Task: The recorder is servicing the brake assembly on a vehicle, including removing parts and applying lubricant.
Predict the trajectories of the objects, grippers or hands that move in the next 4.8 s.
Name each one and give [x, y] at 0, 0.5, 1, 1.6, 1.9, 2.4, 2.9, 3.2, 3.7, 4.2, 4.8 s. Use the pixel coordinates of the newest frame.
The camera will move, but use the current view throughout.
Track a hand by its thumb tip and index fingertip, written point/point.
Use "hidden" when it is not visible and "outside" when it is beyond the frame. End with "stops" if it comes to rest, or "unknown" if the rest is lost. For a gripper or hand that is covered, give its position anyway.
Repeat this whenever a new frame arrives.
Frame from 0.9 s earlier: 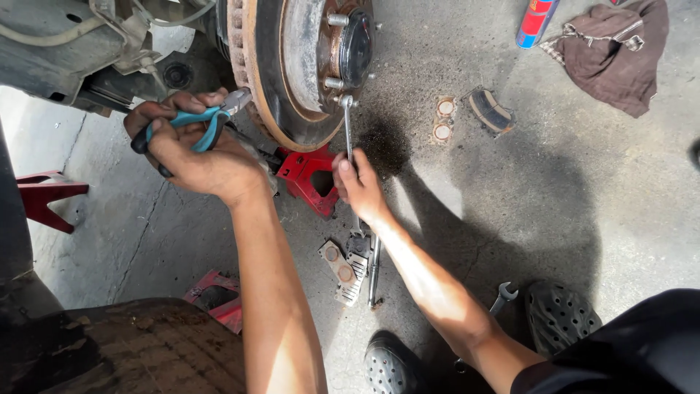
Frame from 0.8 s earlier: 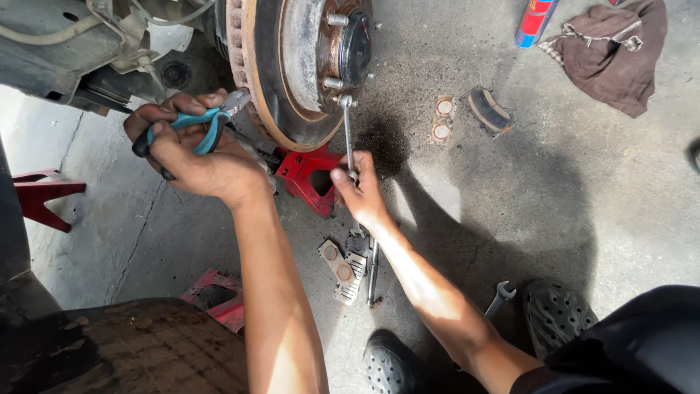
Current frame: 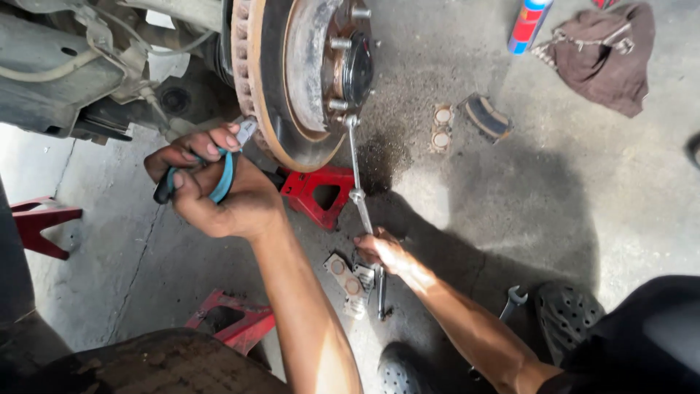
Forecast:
blue-handled pliers: [219, 161] [219, 176] [214, 183] [217, 193] [218, 193] [214, 191] [222, 191] [222, 191] [229, 193] [229, 201] [225, 194]
slim silver combination wrench: [354, 156] [347, 172] [343, 160] [361, 164] [366, 155] [360, 155] [365, 156] [367, 158] [372, 170] [362, 181] [359, 174]
larger silver combination wrench: [365, 222] [341, 252] [330, 259] hidden hidden hidden [383, 203] [385, 204] [383, 224] [354, 260] [344, 263]
left hand: [173, 173]/[180, 158] [193, 189]/[190, 175] [187, 198]/[184, 183] [185, 208]/[183, 194] [186, 209]/[179, 191] [180, 206]/[176, 192] [184, 211]/[186, 189] [187, 211]/[187, 191] [218, 210]/[202, 192] [215, 218]/[196, 199] [207, 210]/[198, 194]
right hand: [357, 240]/[375, 252] [326, 285]/[343, 300] [327, 183]/[322, 187] [362, 187]/[358, 182] [363, 166]/[359, 161] [357, 176]/[351, 173] [372, 206]/[376, 215] [368, 216]/[389, 229] [367, 229]/[383, 238] [332, 291]/[336, 301] [350, 193]/[342, 199]

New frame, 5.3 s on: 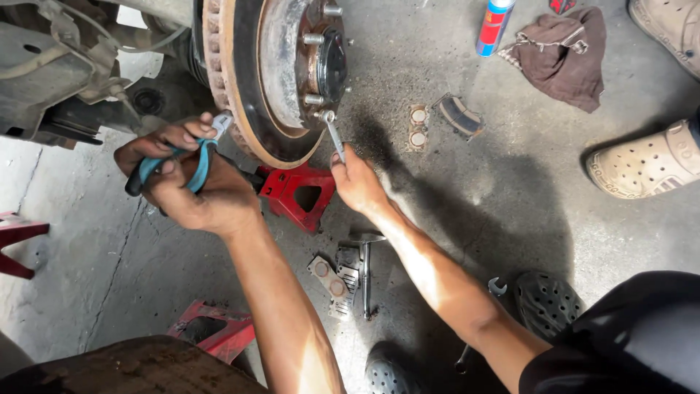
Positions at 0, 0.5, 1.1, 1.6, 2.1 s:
blue-handled pliers: [192, 151] [201, 141] [202, 142] [209, 134] [211, 144]
slim silver combination wrench: [338, 143] [340, 135] [342, 150] [346, 156] [339, 156]
larger silver combination wrench: hidden hidden [360, 192] [351, 218] [331, 233]
left hand: [172, 163]/[162, 149] [179, 155]/[167, 140] [173, 157]/[171, 144] [195, 155]/[178, 136] [194, 163]/[176, 146]
right hand: [338, 161]/[335, 162] [330, 157]/[332, 163] [347, 202]/[359, 212] [335, 233]/[340, 242] [309, 237]/[299, 245]

